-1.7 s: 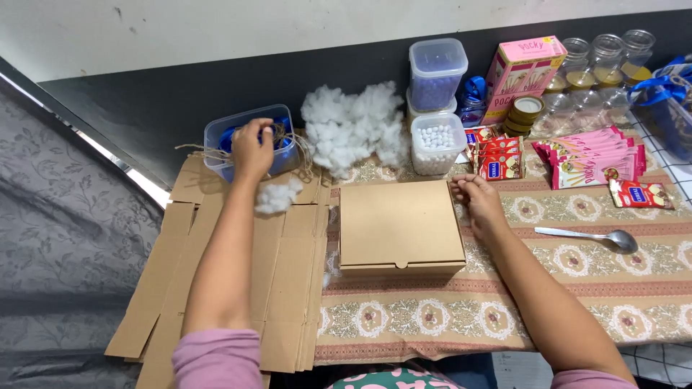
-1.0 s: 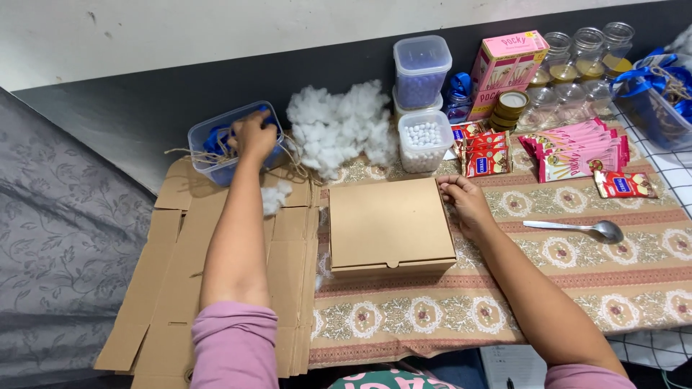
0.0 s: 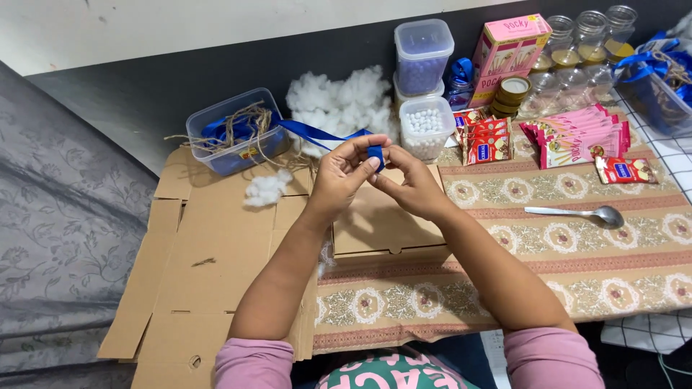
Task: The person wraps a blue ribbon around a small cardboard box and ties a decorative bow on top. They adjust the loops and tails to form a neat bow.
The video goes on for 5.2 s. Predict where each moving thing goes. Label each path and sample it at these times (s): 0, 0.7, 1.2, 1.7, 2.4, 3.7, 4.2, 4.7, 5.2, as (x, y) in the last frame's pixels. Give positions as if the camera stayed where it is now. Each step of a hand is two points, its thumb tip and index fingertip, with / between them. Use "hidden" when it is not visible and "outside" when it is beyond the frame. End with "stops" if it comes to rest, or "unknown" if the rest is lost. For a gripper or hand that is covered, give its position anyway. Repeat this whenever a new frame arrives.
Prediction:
blue satin ribbon: (370, 152) (361, 134) (431, 110) (433, 154) (373, 170) (345, 229) (324, 244) (330, 249) (331, 264)
left hand: (381, 159)/(381, 135) (259, 120)/(258, 105) (255, 126)/(247, 111) (293, 124)/(286, 104) (352, 142)/(347, 120) (302, 139)/(295, 118) (305, 148)/(312, 148) (338, 187)/(338, 171) (337, 194)/(340, 173)
right hand: (366, 178)/(365, 164) (454, 151)/(460, 165) (645, 81)/(637, 94) (691, 86)/(670, 79) (379, 186)/(373, 187) (392, 299)/(378, 305) (358, 335)/(349, 332) (437, 173)/(442, 153) (435, 183)/(431, 176)

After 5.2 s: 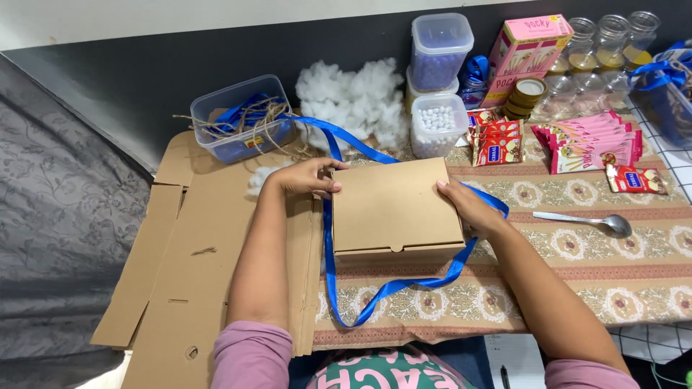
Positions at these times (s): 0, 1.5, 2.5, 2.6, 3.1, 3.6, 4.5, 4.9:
blue satin ribbon: (330, 259) (385, 268) (385, 264) (396, 275) (434, 308) (401, 304) (367, 231) (369, 235)
left hand: (340, 189)/(343, 168) (377, 105)/(388, 114) (383, 185)/(377, 142) (382, 184)/(376, 142) (386, 180)/(375, 138) (367, 140)/(377, 139) (372, 272)/(386, 274) (367, 278)/(371, 276)
right hand: (440, 183)/(436, 175) (420, 191)/(426, 174) (443, 281)/(438, 273) (455, 296)/(447, 285) (514, 376)/(502, 370) (418, 269)/(407, 238) (395, 247)/(391, 229) (376, 255)/(370, 268)

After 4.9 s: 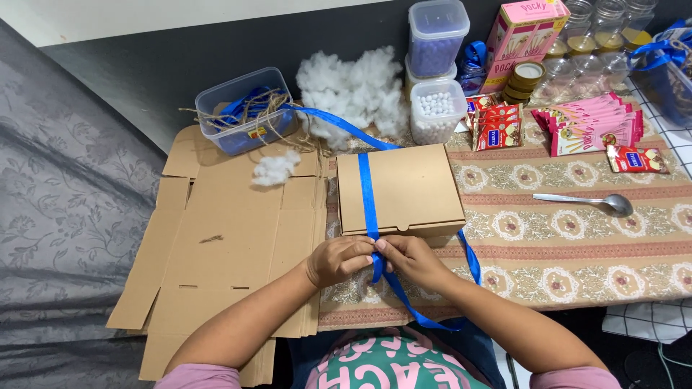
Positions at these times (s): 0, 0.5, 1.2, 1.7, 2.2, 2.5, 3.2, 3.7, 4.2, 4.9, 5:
blue satin ribbon: (372, 221) (372, 227) (370, 233) (373, 237) (372, 236) (372, 239) (369, 218) (362, 215) (374, 205) (369, 198) (371, 198)
left hand: (370, 262)/(374, 260) (375, 257)/(372, 224) (370, 243)/(380, 217) (371, 241)/(381, 215) (372, 239)/(382, 215) (372, 237)/(383, 220) (374, 252)/(387, 247) (372, 254)/(381, 239) (379, 249)/(391, 246) (378, 251)/(387, 245) (384, 244)/(399, 248)
right hand: (379, 242)/(374, 254) (376, 241)/(372, 247) (380, 248)/(375, 252) (383, 272)/(390, 269) (368, 279)/(374, 284) (367, 281)/(374, 286) (376, 272)/(380, 279) (399, 243)/(394, 242) (369, 155)/(364, 153) (353, 136)/(347, 133) (352, 140)/(346, 139)

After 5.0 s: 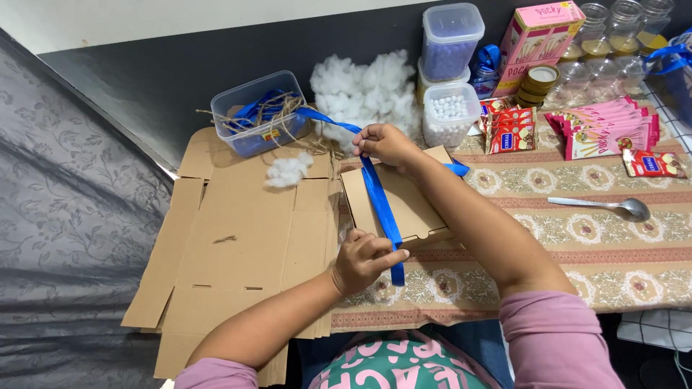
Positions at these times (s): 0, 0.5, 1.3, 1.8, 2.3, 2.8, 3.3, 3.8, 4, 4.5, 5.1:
small cardboard box: (402, 199) (413, 204) (406, 210) (415, 206) stops
left hand: (393, 248)/(409, 252) (384, 248)/(391, 240) (386, 257)/(399, 255) (383, 249)/(394, 248) (381, 257)/(385, 255) (395, 272)/(403, 272) (376, 193)/(363, 178) (374, 180)/(365, 181) (379, 177)/(372, 179) (384, 177)/(378, 179) (383, 175)/(378, 177)
right hand: (360, 144)/(354, 144) (382, 136)/(374, 129) (376, 152)/(372, 151) (381, 136)/(374, 128) (377, 133)/(370, 127) (376, 139)/(367, 138) (380, 137)/(371, 136) (376, 139)/(368, 137) (370, 141)/(361, 139) (377, 132)/(369, 117) (396, 120)/(394, 123)

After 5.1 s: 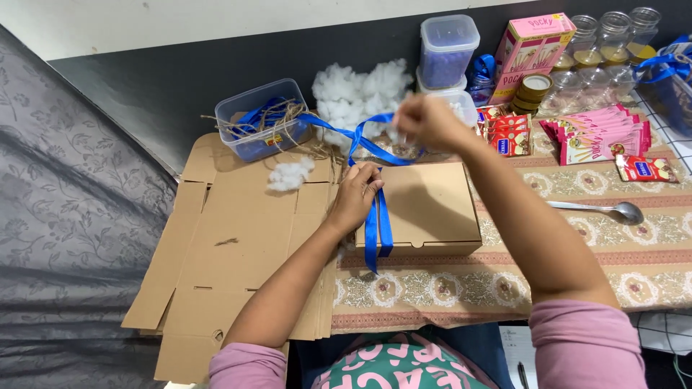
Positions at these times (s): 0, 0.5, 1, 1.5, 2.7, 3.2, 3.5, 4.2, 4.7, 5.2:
blue satin ribbon: (378, 197) (375, 197) (375, 194) (382, 186) (381, 183) (380, 184) (378, 184) (372, 182) (361, 183) (360, 186)
left hand: (383, 179)/(378, 181) (375, 171)/(376, 178) (362, 163)/(366, 166) (373, 180)/(372, 177) (375, 183)/(369, 187) (374, 184)/(366, 186) (372, 182)/(365, 183) (305, 181)/(306, 177) (143, 159)/(159, 184) (257, 210)/(260, 190)
right hand: (396, 126)/(394, 129) (374, 184)/(371, 189) (375, 185)/(369, 183) (390, 169)/(388, 177) (410, 157)/(393, 146) (382, 177)/(388, 179) (385, 178)/(389, 177) (387, 180)/(380, 180) (386, 181)/(375, 181) (388, 182)/(373, 173)

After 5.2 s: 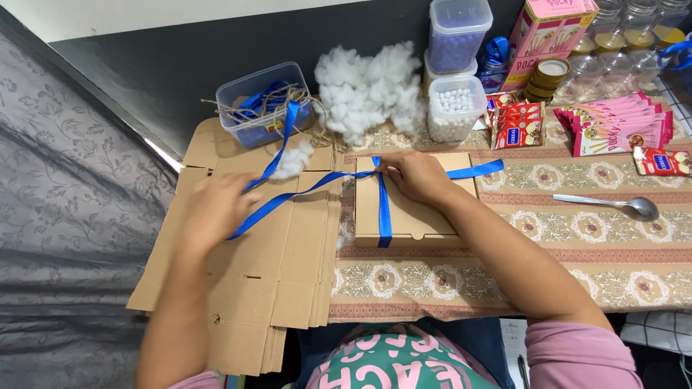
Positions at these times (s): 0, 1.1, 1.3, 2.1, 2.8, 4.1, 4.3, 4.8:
blue satin ribbon: (362, 174) (377, 173) (376, 174) (378, 174) (379, 180) (377, 187) stops
small cardboard box: (416, 198) (416, 198) (416, 198) (416, 200) (418, 207) stops
left hand: (256, 196)/(259, 175) (347, 166)/(348, 171) (350, 173)/(349, 176) (357, 188)/(359, 183) (355, 190)/(355, 186) (353, 190)/(347, 164) (356, 190)/(352, 168) (387, 185)/(366, 169)
right hand: (391, 169)/(376, 160) (388, 172)/(381, 172) (387, 174)/(381, 174) (380, 170)/(381, 158) (382, 174)/(385, 161) (382, 184)/(384, 166) stops

